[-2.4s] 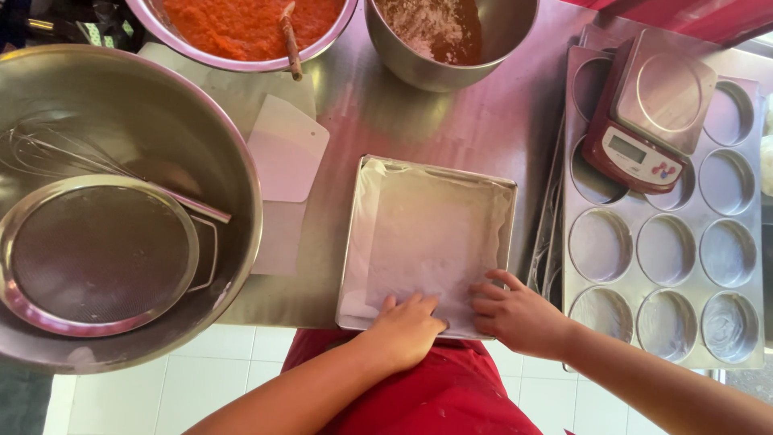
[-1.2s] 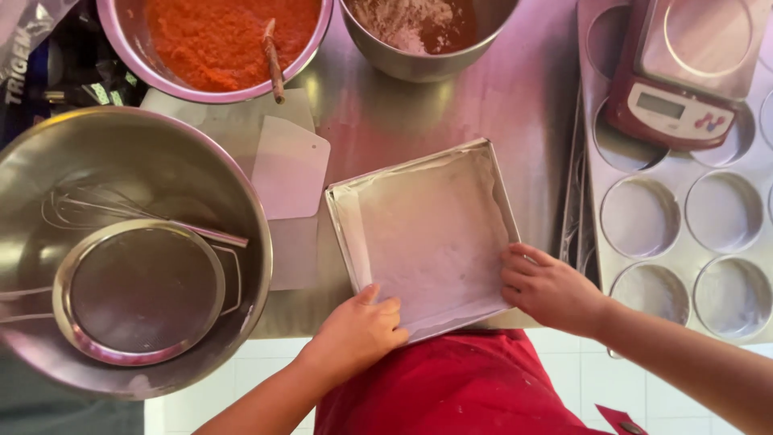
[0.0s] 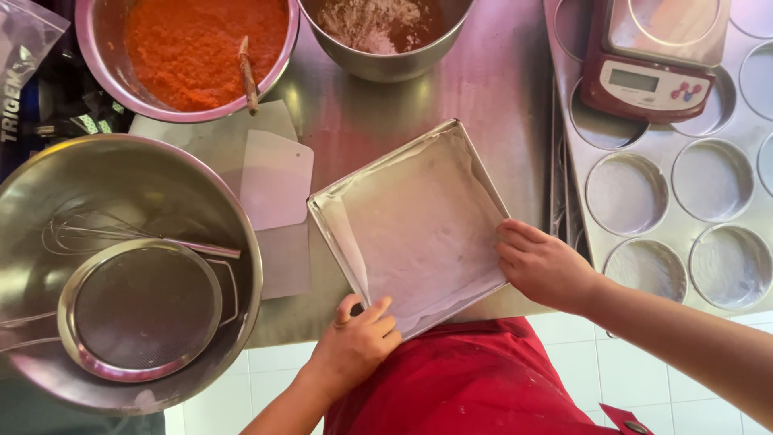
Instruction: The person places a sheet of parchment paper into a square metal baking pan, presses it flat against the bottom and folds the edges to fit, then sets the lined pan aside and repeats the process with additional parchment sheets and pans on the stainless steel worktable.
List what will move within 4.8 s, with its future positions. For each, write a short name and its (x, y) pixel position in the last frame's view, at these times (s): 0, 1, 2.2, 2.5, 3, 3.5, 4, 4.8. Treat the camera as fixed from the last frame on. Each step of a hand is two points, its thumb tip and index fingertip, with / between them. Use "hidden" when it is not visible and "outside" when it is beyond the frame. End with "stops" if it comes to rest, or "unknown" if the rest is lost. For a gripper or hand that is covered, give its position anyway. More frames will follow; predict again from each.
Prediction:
shallow square metal baking pan: (413, 232) (411, 222) (424, 210) (423, 216) (422, 212) (416, 214) (417, 212) (413, 202)
parchment paper liner: (413, 234) (411, 225) (424, 212) (422, 218) (421, 215) (416, 215) (416, 213) (410, 206)
left hand: (383, 336)/(383, 343) (403, 331)/(406, 330) (376, 302)/(375, 303) (366, 306)/(366, 305) (366, 300)/(368, 302) (367, 300)/(370, 302) (383, 312)/(365, 285) (405, 213)/(359, 145)
right hand: (517, 268)/(513, 259) (513, 251)/(506, 245) (498, 292)/(486, 287) (499, 292)/(480, 281) (497, 291)/(487, 285) (503, 284)/(492, 276) (479, 301)/(493, 276) (401, 242)/(415, 142)

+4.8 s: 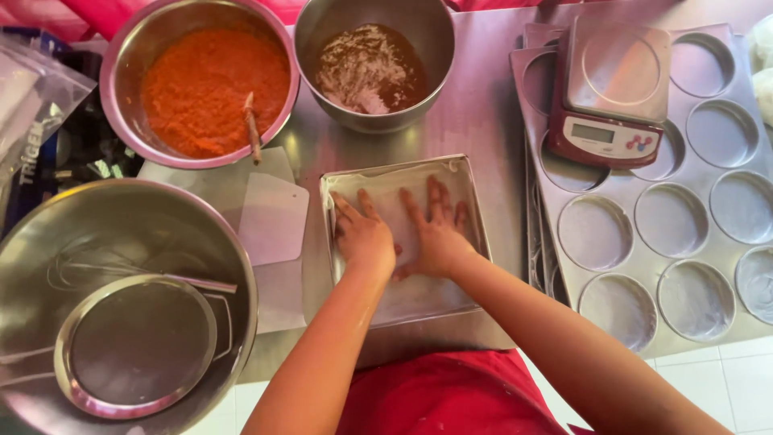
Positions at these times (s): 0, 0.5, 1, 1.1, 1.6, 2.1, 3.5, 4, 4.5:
shallow square metal baking pan: (405, 242) (405, 242) (412, 241) (412, 239) (407, 234) (410, 233) (405, 220) (410, 226) (411, 227)
parchment paper liner: (405, 244) (410, 243) (413, 243) (412, 242) (407, 237) (411, 234) (409, 221) (412, 226) (412, 228)
left hand: (400, 251)/(356, 189) (386, 254)/(354, 185) (357, 334)/(354, 334) (359, 332)/(356, 332) (349, 323)/(351, 311) (380, 265)/(380, 237) (398, 242)/(346, 165) (334, 159)/(336, 163) (330, 163)/(332, 158)
right hand: (397, 279)/(408, 185) (413, 221)/(440, 181) (486, 314)/(479, 311) (485, 311)/(478, 308) (493, 294)/(493, 294) (461, 244)/(479, 175) (431, 185)/(440, 151) (452, 145)/(448, 143) (429, 157)/(426, 145)

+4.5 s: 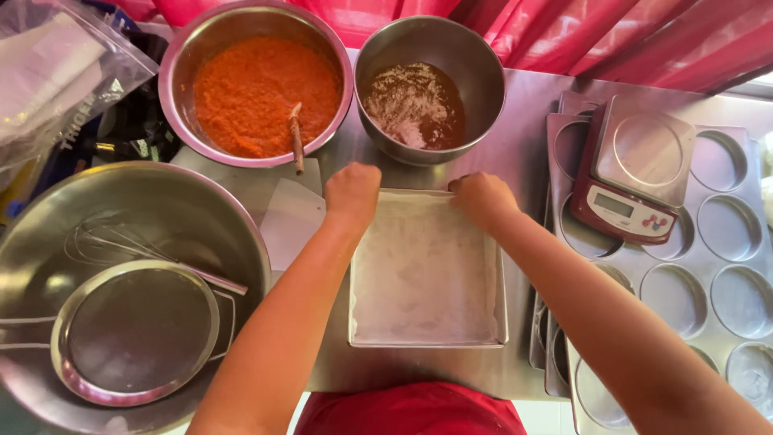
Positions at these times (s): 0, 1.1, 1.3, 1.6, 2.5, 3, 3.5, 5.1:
shallow square metal baking pan: (428, 268) (434, 287) (434, 287) (434, 287) (431, 286) (398, 286) (652, 302) hidden
parchment paper liner: (428, 269) (433, 289) (432, 289) (432, 288) (430, 288) (396, 288) (647, 304) hidden
left hand: (362, 194)/(364, 189) (351, 253)/(355, 244) (353, 245)/(357, 233) (358, 249)/(357, 243) (358, 347)/(358, 337) (344, 328)/(354, 318) unknown
right hand: (455, 206)/(453, 194) (497, 336)/(484, 276) (514, 349)/(494, 287) (520, 313)/(498, 291) (501, 363)/(499, 361) (476, 384)/(471, 371) (757, 417)/(761, 420) unknown

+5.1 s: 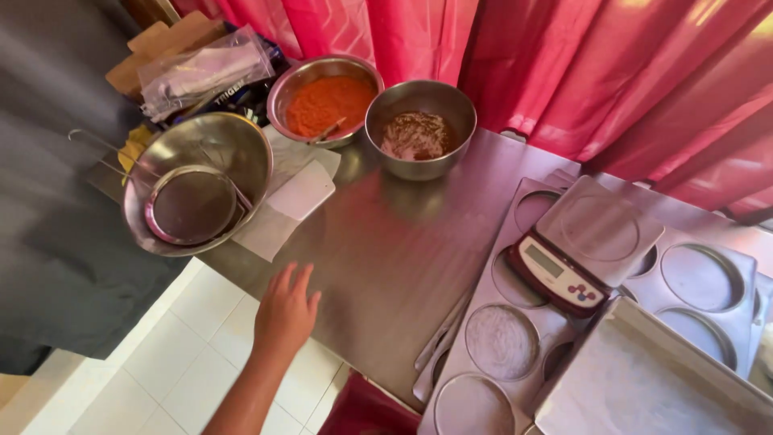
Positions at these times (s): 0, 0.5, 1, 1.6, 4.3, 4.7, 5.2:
shallow square metal baking pan: hidden hidden (489, 280) (393, 234) hidden hidden hidden
parchment paper liner: hidden hidden (488, 282) (393, 235) hidden hidden hidden
parchment paper sheet: (268, 224) (268, 224) (268, 224) (268, 224) hidden (377, 269) (370, 247)
deep square metal baking pan: hidden hidden hidden hidden (596, 375) (629, 394) (466, 270)
large steel mixing bowl with sieve and whisk: (197, 184) (197, 184) (208, 184) (211, 185) (193, 158) stops
left hand: (317, 295)/(307, 265) (253, 223)/(278, 233) (215, 230)/(227, 229) (221, 244)/(229, 242) unknown

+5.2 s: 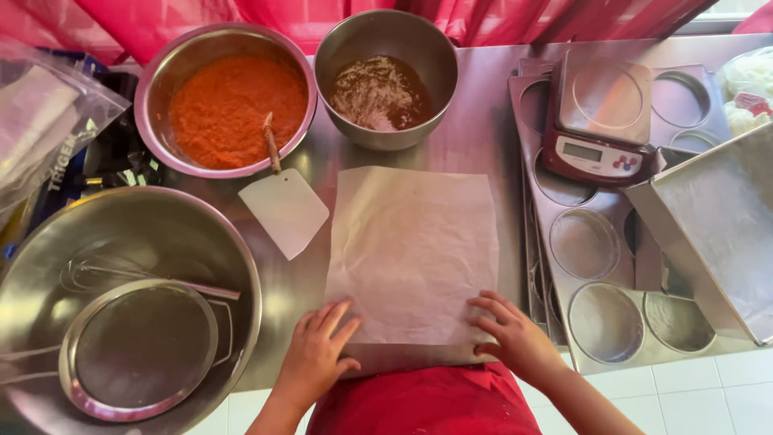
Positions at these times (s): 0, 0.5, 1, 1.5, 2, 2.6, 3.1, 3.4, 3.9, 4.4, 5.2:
parchment paper sheet: (413, 255) (409, 248) (408, 247) (407, 249) (392, 252) (401, 244) (407, 247) (406, 248) (402, 247) (405, 250) (418, 228)
left hand: (361, 366)/(358, 317) (347, 312)/(339, 305) (346, 315)/(336, 300) (347, 330)/(341, 299) (347, 334)/(348, 319) (369, 319)/(383, 301) (388, 324)/(400, 311) (403, 325)/(398, 305) (351, 332)/(355, 306) (332, 338)/(338, 305) (380, 323)/(386, 298)
right hand: (480, 349)/(470, 324) (480, 310)/(485, 290) (485, 293)/(489, 288) (482, 294)/(488, 290) (490, 298)/(486, 291) (468, 311)/(446, 296) (436, 306)/(454, 292) (431, 308)/(453, 291) (462, 310)/(475, 282) (503, 302)/(494, 262) (435, 351)/(409, 307)

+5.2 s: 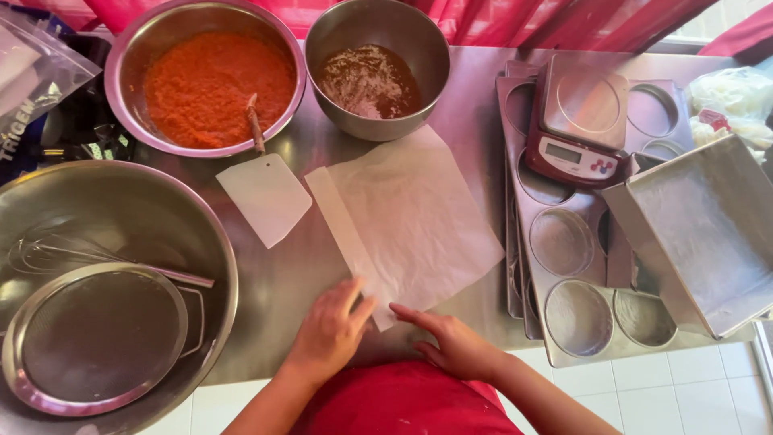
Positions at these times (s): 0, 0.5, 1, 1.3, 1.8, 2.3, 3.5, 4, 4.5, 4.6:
parchment paper sheet: (405, 225) (392, 244) (386, 241) (384, 238) (384, 234) stops
left hand: (362, 321)/(369, 295) (355, 351)/(355, 330) (336, 348)/(342, 334) (335, 333)/(336, 324) (342, 328)/(332, 316) (336, 325)/(328, 320) (339, 324)/(347, 311) (349, 322)/(348, 313) (356, 324)/(348, 317) (364, 318)/(349, 317)
right hand: (418, 351)/(393, 305) (472, 299)/(463, 279) (472, 306)/(466, 291) (475, 300)/(467, 286) (468, 271)/(468, 269) (467, 273)/(467, 269) (471, 271)/(464, 270) (412, 299)/(423, 296) (393, 303)/(419, 288) (392, 304)/(419, 288)

